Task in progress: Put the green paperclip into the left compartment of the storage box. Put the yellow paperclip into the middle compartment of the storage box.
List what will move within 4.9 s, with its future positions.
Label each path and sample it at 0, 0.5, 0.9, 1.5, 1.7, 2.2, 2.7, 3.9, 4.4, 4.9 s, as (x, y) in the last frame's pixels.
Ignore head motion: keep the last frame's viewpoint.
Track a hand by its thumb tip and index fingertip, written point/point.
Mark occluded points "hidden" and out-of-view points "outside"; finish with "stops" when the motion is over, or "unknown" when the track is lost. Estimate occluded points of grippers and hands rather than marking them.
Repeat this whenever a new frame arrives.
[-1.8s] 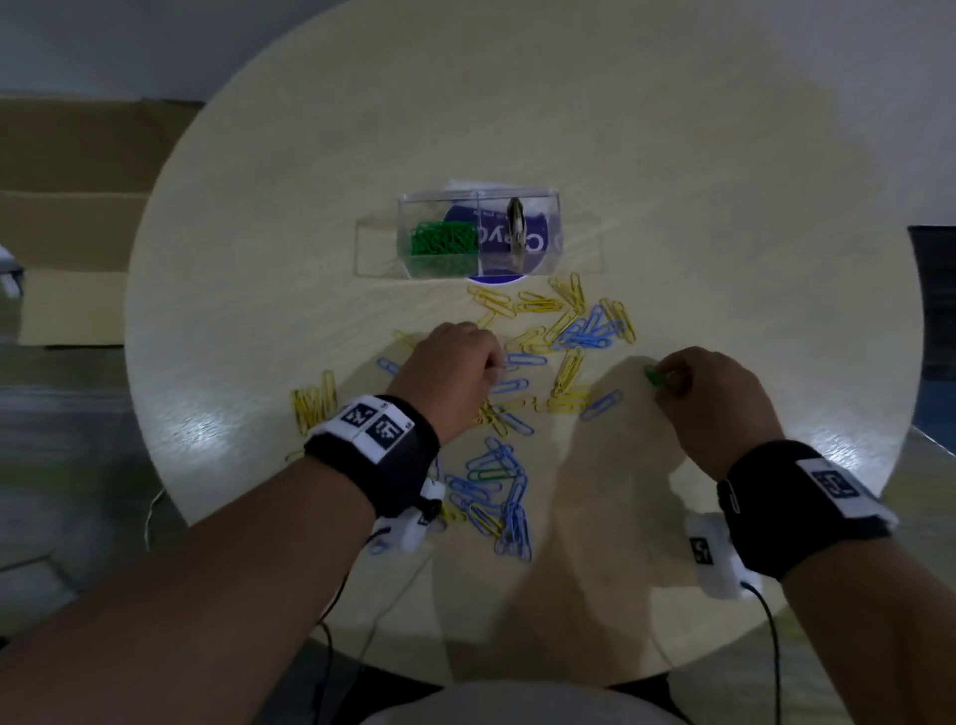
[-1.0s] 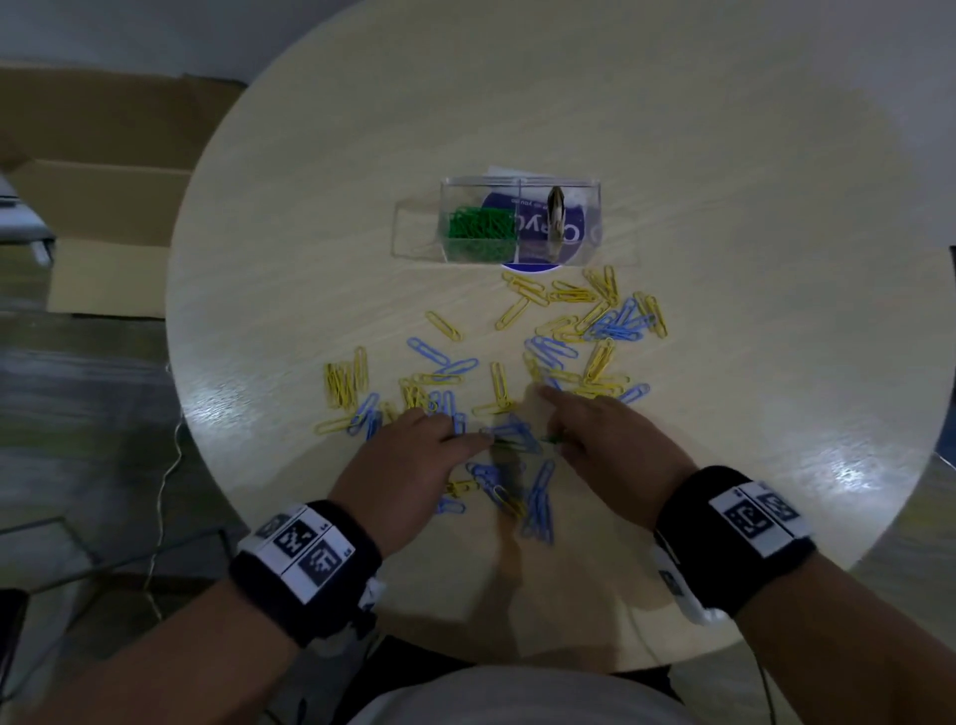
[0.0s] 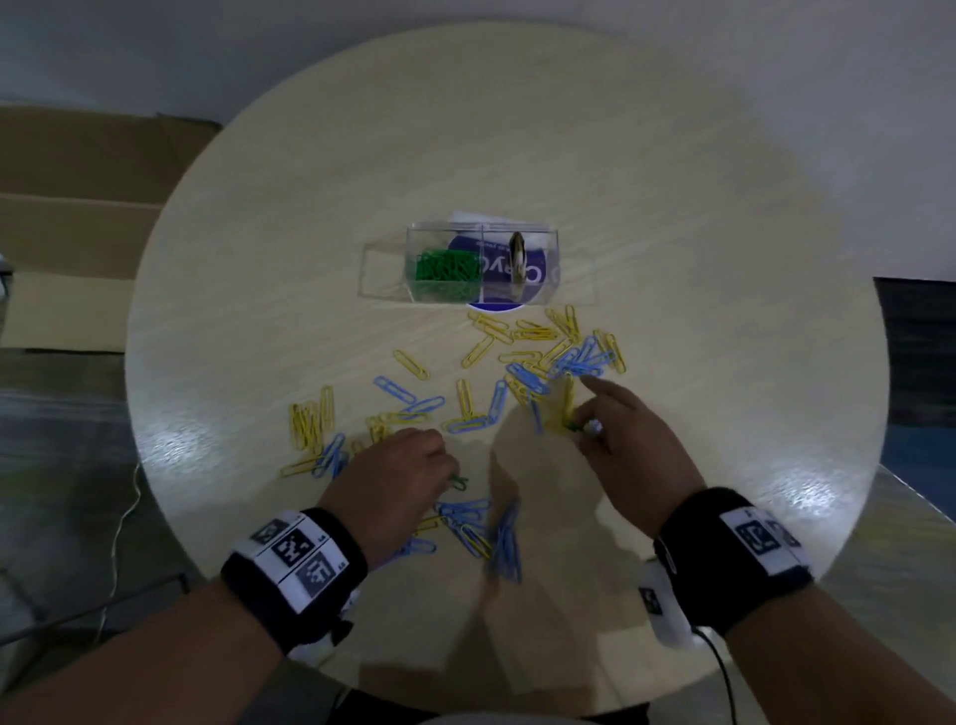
green paperclips: (574, 426) (558, 469) (504, 511) (495, 305) (472, 232) hidden hidden hidden hidden hidden
green paperclip: (457, 481) (415, 473) (379, 465) (399, 268) (405, 206) hidden hidden hidden hidden hidden
bunch of yellow paperclips: hidden hidden hidden hidden hidden hidden (476, 330) (484, 342) (479, 339) (496, 268)
bunch of yellow paperclips: hidden hidden hidden hidden hidden hidden (538, 345) (559, 342) (567, 342) (582, 298)
left hand: (449, 482)/(450, 482) (335, 476)/(331, 487) (392, 481)/(393, 482) (399, 269)/(396, 274) (424, 234)/(418, 237) (434, 426)/(442, 380) (413, 396)/(432, 384) (451, 345)/(473, 337) (471, 338)/(470, 337) (480, 229)/(476, 225)
right hand: (586, 442)/(578, 433) (566, 488)/(555, 471) (516, 522)/(505, 513) (498, 321)/(497, 310) (475, 239)/(474, 231) (484, 412)/(496, 354) (610, 384)/(610, 372) (577, 340)/(558, 339) (578, 354)/(574, 340) (586, 316)/(592, 306)

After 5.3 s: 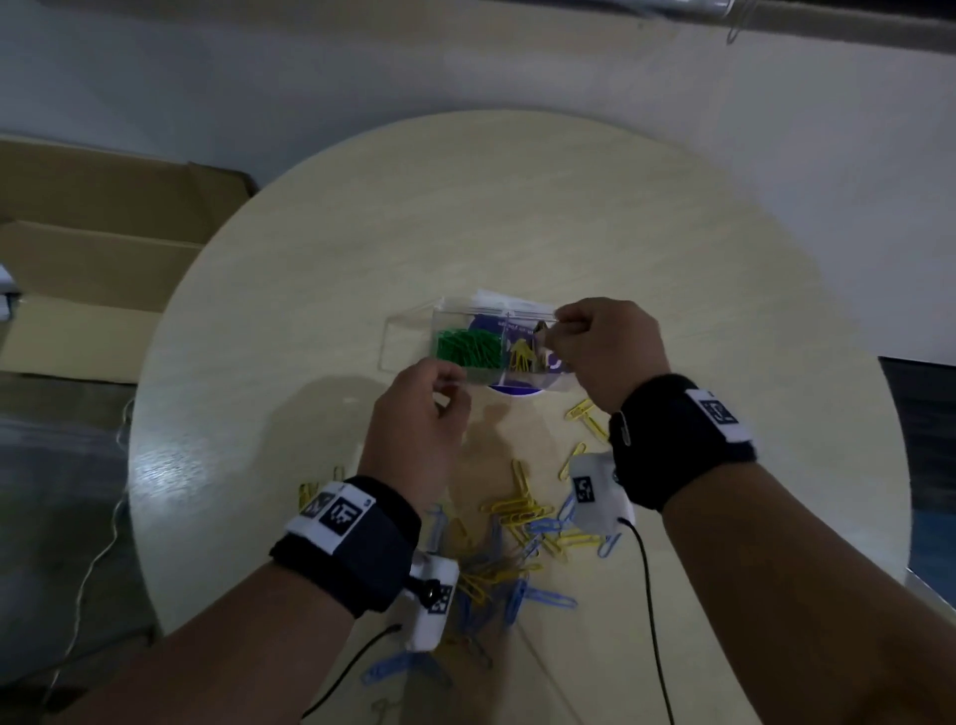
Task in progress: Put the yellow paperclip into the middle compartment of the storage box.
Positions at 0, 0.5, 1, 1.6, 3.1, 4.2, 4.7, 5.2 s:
bunch of yellow paperclips: hidden (500, 497) (463, 435) (423, 462) hidden hidden hidden hidden
bunch of yellow paperclips: hidden (592, 420) (584, 438) (581, 464) (537, 329) hidden hidden hidden
bunch of yellow paperclips: (317, 492) (317, 492) hidden hidden hidden (311, 507) (317, 491) (341, 504)
left hand: (465, 384)/(467, 380) (469, 484)/(508, 470) (433, 443)/(433, 440) (411, 459)/(398, 443) (429, 344)/(435, 339) (296, 499)/(281, 519) (316, 507)/(309, 492) (331, 522)/(345, 492)
right hand: (547, 334)/(551, 326) (597, 430)/(582, 413) (594, 446)/(587, 438) (585, 473)/(568, 445) (537, 342)/(542, 338) (437, 485)/(431, 474) (446, 445)/(447, 439) (525, 471)/(519, 449)

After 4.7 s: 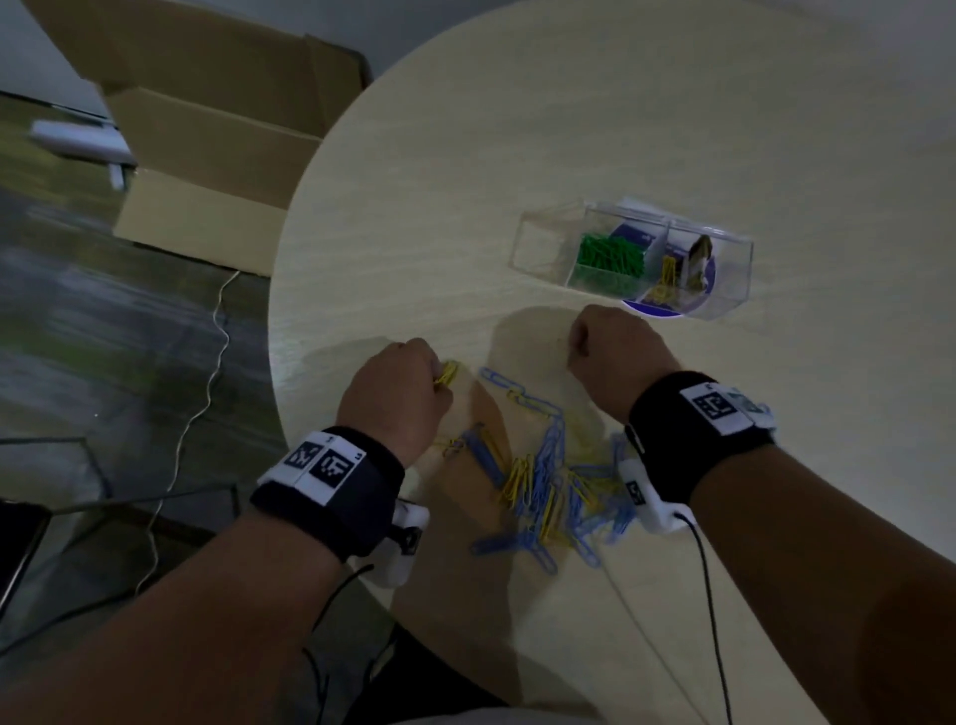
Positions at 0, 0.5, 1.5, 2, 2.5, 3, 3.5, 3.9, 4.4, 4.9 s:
bunch of yellow paperclips: (445, 374) (469, 389) (610, 278) (701, 262) hidden hidden hidden hidden hidden hidden
bunch of yellow paperclips: hidden (651, 377) (711, 374) (760, 361) (703, 249) hidden hidden hidden hidden hidden
left hand: (444, 388)/(438, 373) (459, 403)/(472, 380) (618, 289)/(612, 296) (709, 234)/(693, 252) (594, 256)/(597, 257) (470, 455)/(480, 439) (514, 417)/(522, 395) (554, 409)/(552, 367) (505, 476)/(524, 436) (438, 434)/(425, 430)
right hand: (578, 352)/(578, 347) (660, 391)/(653, 370) (710, 392)/(709, 378) (763, 383)/(763, 371) (715, 247)/(708, 244) (659, 482)/(644, 449) (678, 453)/(673, 446) (646, 438)/(641, 404) (597, 535)/(591, 474) (632, 375)/(637, 373)

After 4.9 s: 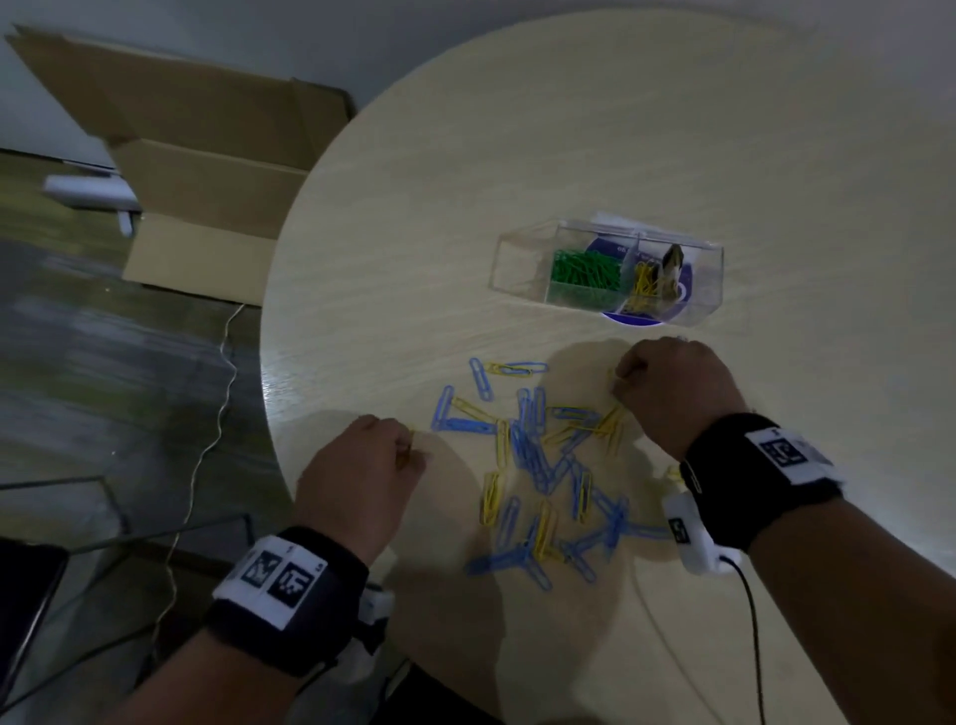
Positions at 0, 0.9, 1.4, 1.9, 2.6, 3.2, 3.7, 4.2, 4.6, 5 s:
bunch of yellow paperclips: (409, 444) (463, 413) (465, 406) (476, 380) (663, 270) hidden hidden hidden hidden hidden
bunch of yellow paperclips: (508, 369) (508, 369) (499, 366) (551, 370) (730, 292) hidden hidden hidden hidden hidden
bunch of yellow paperclips: hidden hidden hidden hidden hidden hidden (483, 499) (483, 499) (486, 509) (507, 530)
left hand: (424, 457)/(411, 453) (438, 421)/(454, 408) (447, 416)/(449, 415) (467, 389)/(467, 387) (661, 242)/(652, 237) (514, 464)/(532, 457) (474, 441)/(467, 447) (488, 424)/(486, 424) (473, 509)/(485, 486) (490, 520)/(503, 510)
right hand: (614, 386)/(619, 384) (618, 393)/(593, 342) (501, 378)/(508, 366) (556, 373)/(555, 369) (729, 303)/(734, 306) (666, 436)/(645, 424) (637, 488)/(624, 478) (623, 427)/(629, 431) (641, 474)/(624, 430) (625, 475)/(631, 430)

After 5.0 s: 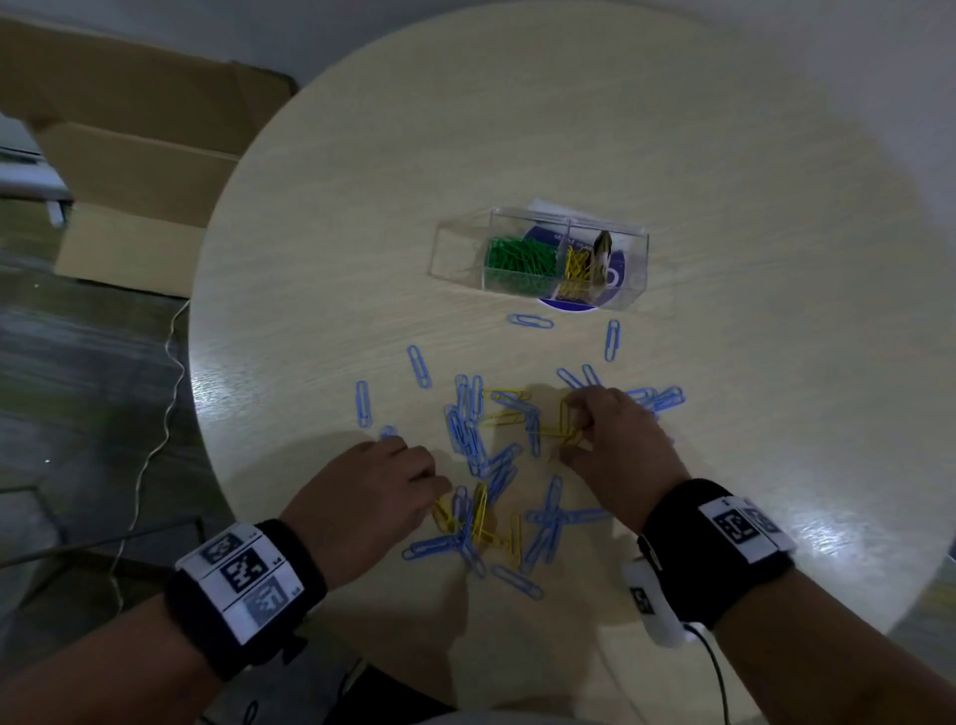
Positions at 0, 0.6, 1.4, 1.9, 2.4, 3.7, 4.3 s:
bunch of yellow paperclips: (444, 513) (429, 478) (521, 272) (587, 249) hidden hidden hidden
bunch of yellow paperclips: (568, 423) (582, 414) (634, 301) (633, 236) hidden hidden hidden
bunch of yellow paperclips: hidden hidden hidden hidden (507, 408) (507, 408) (478, 425)
bunch of blue paperclips: hidden hidden hidden hidden (643, 412) (675, 405) (671, 406)
left hand: (428, 504)/(441, 494) (411, 499)/(416, 488) (511, 296)/(514, 288) (575, 217)/(578, 236) (475, 307)/(494, 300) (459, 429)/(466, 424) (466, 436)/(456, 433)
right hand: (560, 454)/(566, 411) (586, 432)/(596, 424) (637, 303)/(649, 313) (639, 247)/(650, 254) (644, 324)/(642, 315) (679, 458)/(668, 426) (638, 480)/(635, 470)

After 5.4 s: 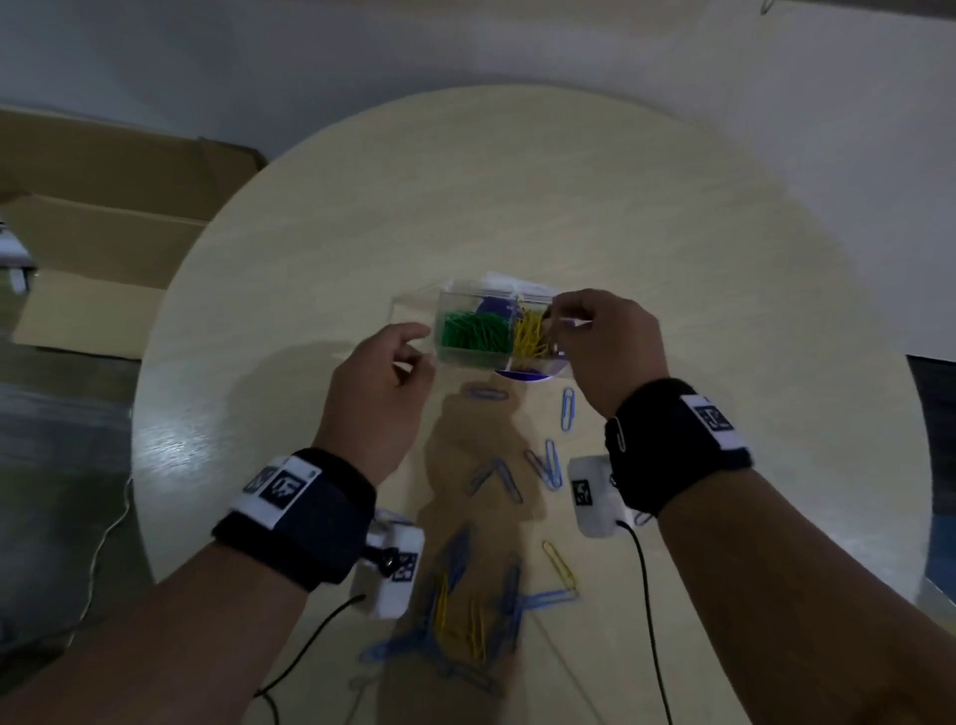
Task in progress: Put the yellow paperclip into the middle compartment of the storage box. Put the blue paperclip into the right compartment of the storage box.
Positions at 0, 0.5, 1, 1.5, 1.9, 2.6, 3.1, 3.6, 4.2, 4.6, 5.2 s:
bunch of yellow paperclips: (442, 605) (442, 605) (442, 605) (442, 605) (423, 574) (412, 604) (429, 569) (530, 312) hidden hidden hidden
bunch of yellow paperclips: (476, 629) (476, 629) (476, 629) (476, 629) (476, 629) (481, 611) (536, 508) (592, 402) hidden hidden hidden
yellow paperclip: (559, 564) (559, 564) (559, 564) (570, 564) (580, 562) hidden hidden hidden hidden hidden hidden
bunch of blue paperclips: hidden (341, 536) (341, 536) (341, 536) (341, 536) (341, 536) (341, 536) (341, 536) (341, 536) (380, 517) (458, 486)
bunch of blue paperclips: (625, 478) (625, 478) (625, 478) (625, 478) (625, 478) (625, 478) (625, 478) (625, 478) (625, 478) (563, 483) (536, 487)
left hand: (429, 355)/(431, 332) (386, 652)/(405, 613) (409, 665)/(421, 643) (397, 573)/(396, 565) (413, 570)/(422, 559) (404, 608)/(390, 610) (421, 584)/(416, 584) (525, 310)/(520, 325) (350, 407)/(349, 397) (387, 552)/(377, 499) (398, 598)/(377, 592)
right hand: (553, 324)/(549, 313) (528, 698)/(503, 626) (484, 698)/(459, 651) (569, 587)/(555, 560) (586, 581)/(579, 569) (494, 641)/(495, 622) (509, 632)/(509, 618) (599, 420)/(603, 405) (609, 375)/(616, 361) (572, 502)/(571, 468) (486, 627)/(493, 630)

